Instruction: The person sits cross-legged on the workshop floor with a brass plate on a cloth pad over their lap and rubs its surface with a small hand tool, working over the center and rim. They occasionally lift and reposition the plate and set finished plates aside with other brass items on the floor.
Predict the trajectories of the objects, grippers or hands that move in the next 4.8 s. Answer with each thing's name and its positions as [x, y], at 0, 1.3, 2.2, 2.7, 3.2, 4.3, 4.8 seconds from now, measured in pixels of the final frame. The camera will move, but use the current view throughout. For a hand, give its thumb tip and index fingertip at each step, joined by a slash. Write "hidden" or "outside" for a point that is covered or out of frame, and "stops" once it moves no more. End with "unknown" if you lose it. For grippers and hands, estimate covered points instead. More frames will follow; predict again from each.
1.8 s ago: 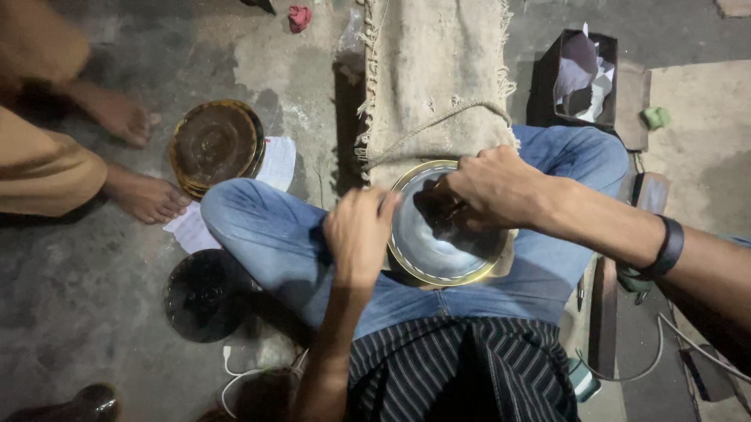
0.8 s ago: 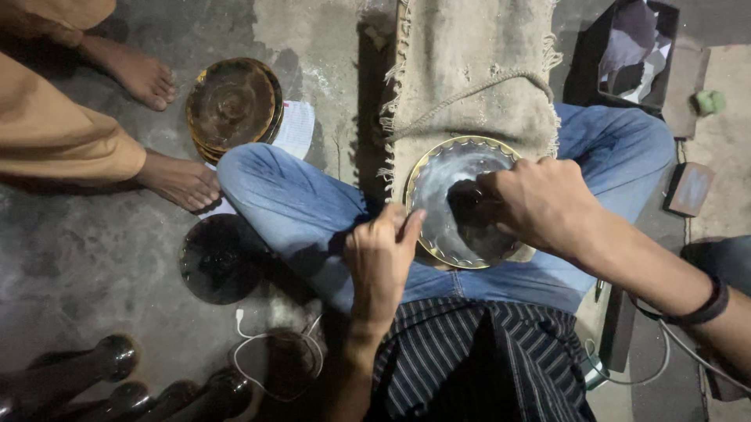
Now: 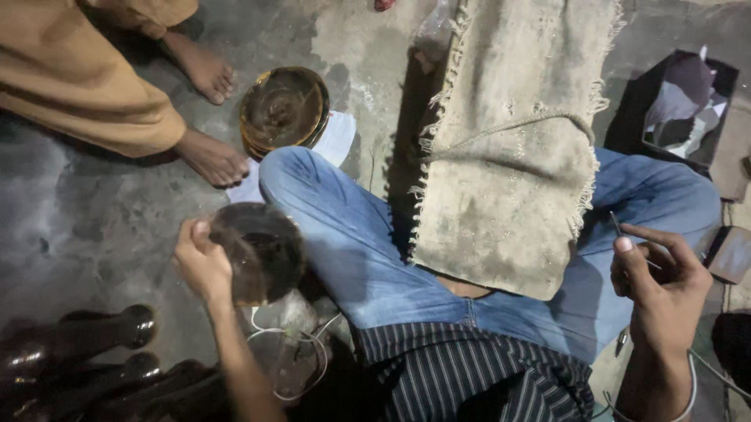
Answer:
small metal divider tool: [622, 238] [591, 229] [593, 227] [572, 225] [579, 226] [594, 220] [596, 225]
tall dark engraved brass vase: hidden hidden hidden hidden [50, 54] [65, 243] [83, 244]
left hand: [198, 222]/[201, 219] [267, 124]/[238, 125] [210, 112]/[193, 109] unknown
right hand: [620, 244]/[624, 236] [591, 244]/[599, 226] [590, 243]/[600, 224] [573, 242]/[581, 223] [580, 243]/[588, 223] [595, 238]/[604, 218] [597, 240]/[608, 219]

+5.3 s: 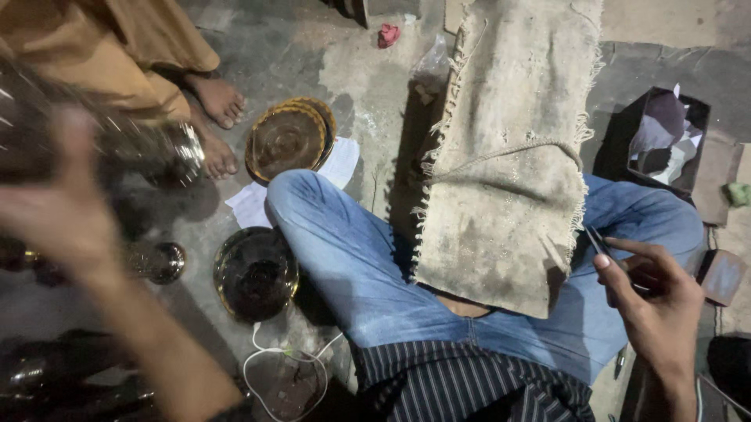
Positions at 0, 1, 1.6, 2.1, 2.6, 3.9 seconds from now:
round brass plate with patterned rim: [286, 143] [286, 143] [291, 140] [253, 152] [439, 212] [500, 251]
small metal divider tool: [598, 244] [604, 248] [621, 251] [622, 249] [625, 257] [526, 261]
tall dark engraved brass vase: hidden [129, 204] [155, 212] stops
right hand: [600, 262]/[610, 243] [601, 267]/[612, 248] [618, 269]/[629, 256] [618, 266]/[631, 253] [608, 267]/[629, 255] [531, 273]/[536, 255]

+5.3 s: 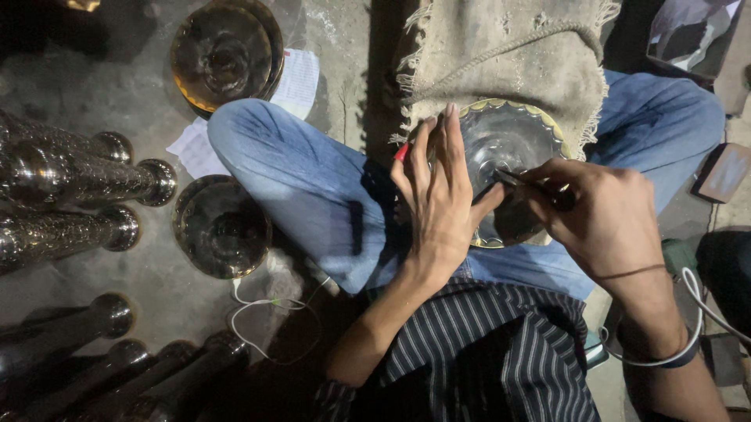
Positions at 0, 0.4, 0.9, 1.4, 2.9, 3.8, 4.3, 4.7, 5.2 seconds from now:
small metal divider tool: [521, 182] [521, 182] [514, 179] [509, 166] [520, 163] hidden hidden hidden hidden
left hand: [502, 187]/[448, 111] [503, 188]/[448, 113] [497, 191]/[453, 112] [508, 189]/[453, 112] [456, 121]/[442, 123] [436, 170]/[420, 175] [436, 174]/[414, 190] [468, 116]/[448, 111] [439, 161]/[419, 164]
right hand: [530, 200]/[529, 182] [527, 200]/[530, 182] [516, 198]/[523, 177] [532, 176]/[528, 153] [521, 193]/[525, 160] [516, 192]/[531, 158] [522, 193]/[536, 161] [513, 192]/[528, 159] [526, 199]/[531, 165]

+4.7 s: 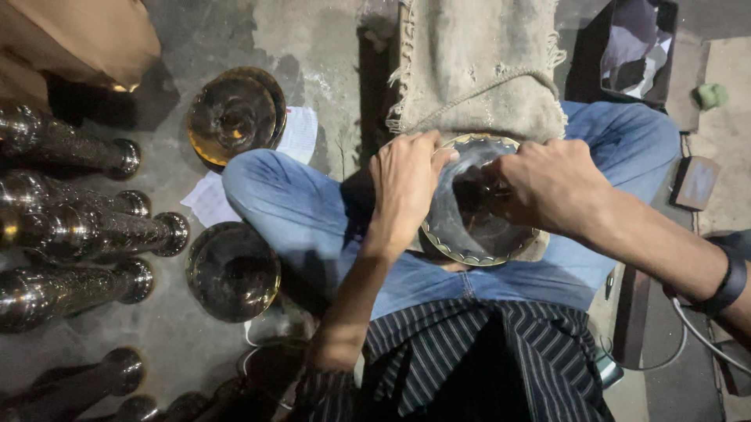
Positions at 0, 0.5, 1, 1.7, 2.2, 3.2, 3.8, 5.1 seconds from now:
round brass plate with patterned rim: [481, 200] [480, 198] [426, 220] [246, 265] [245, 273] [253, 276] stops
round brass plate with patterned rim: [233, 117] [233, 117] [233, 117] [233, 117] [233, 117] [210, 131] [271, 143] [484, 199]
small metal divider tool: hidden hidden hidden hidden hidden [586, 140] [592, 145] [533, 195]
left hand: [452, 151]/[435, 148] [431, 191]/[414, 194] [341, 216]/[340, 206] [183, 253]/[200, 257] [230, 245]/[212, 239] [188, 159]/[173, 150] [212, 160]/[206, 148] [465, 192]/[458, 134]
right hand: [499, 212]/[508, 183] [512, 218]/[512, 188] [610, 134]/[606, 120] [596, 146]/[590, 135] [594, 146]/[590, 133] [592, 145]/[588, 133] [600, 155]/[595, 142] [538, 204]/[549, 185]

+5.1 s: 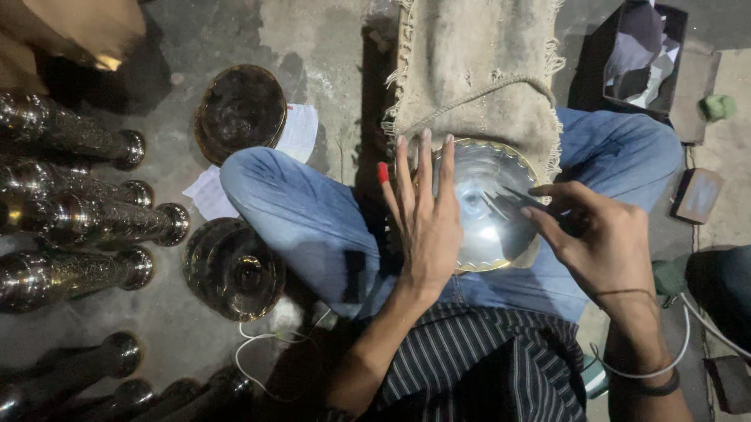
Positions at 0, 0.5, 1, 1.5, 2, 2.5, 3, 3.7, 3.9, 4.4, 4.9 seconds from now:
small metal divider tool: [523, 203] [499, 210] [498, 210] [497, 209] [488, 207] hidden hidden hidden hidden hidden hidden
left hand: [458, 197]/[450, 139] [484, 218]/[435, 148] [484, 217]/[428, 148] [481, 216]/[428, 148] [472, 225]/[431, 148] [444, 154]/[440, 145] [424, 194]/[406, 171] [440, 175]/[423, 167] [442, 156]/[435, 160] [440, 160]/[429, 153] [413, 198]/[402, 196]
right hand: [528, 212]/[540, 193] [503, 220]/[510, 203] [503, 223]/[503, 205] [502, 226]/[499, 205] [498, 216]/[488, 196] [499, 197]/[490, 171] [517, 209]/[509, 174] [508, 208]/[493, 174] [510, 209]/[495, 177] [508, 212]/[483, 180] [509, 216]/[505, 185]

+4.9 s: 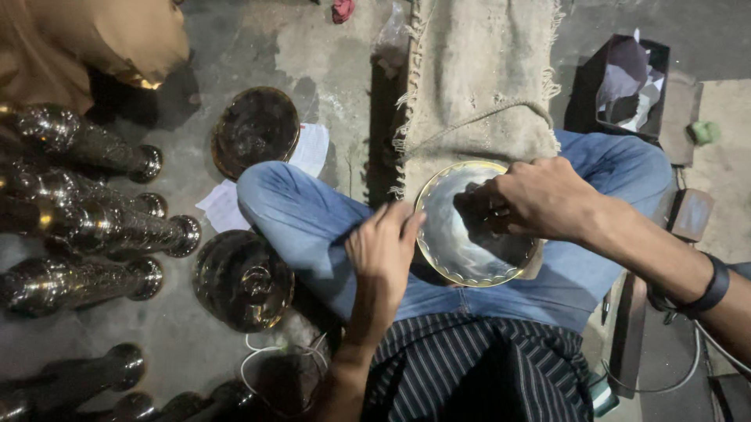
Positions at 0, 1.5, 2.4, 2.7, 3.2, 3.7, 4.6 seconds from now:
round brass plate with patterned rim: [476, 223] [442, 239] [248, 274] [256, 276] stops
round brass plate with patterned rim: [256, 131] [256, 131] [256, 131] [260, 128] [260, 127] [262, 128] [260, 104]
small metal divider tool: hidden [589, 169] [579, 171] [578, 171] [574, 167] [571, 168] [590, 170]
left hand: [422, 209]/[411, 208] [385, 225]/[387, 217] [217, 233]/[207, 226] [237, 141]/[215, 136] [240, 140]/[225, 140] [257, 143]/[231, 146] [199, 57]/[198, 55]
right hand: [511, 229]/[507, 200] [596, 161]/[589, 156] [585, 161]/[581, 153] [584, 159]/[578, 151] [579, 162]/[574, 153] [573, 165]/[571, 154] [603, 166]/[601, 150]

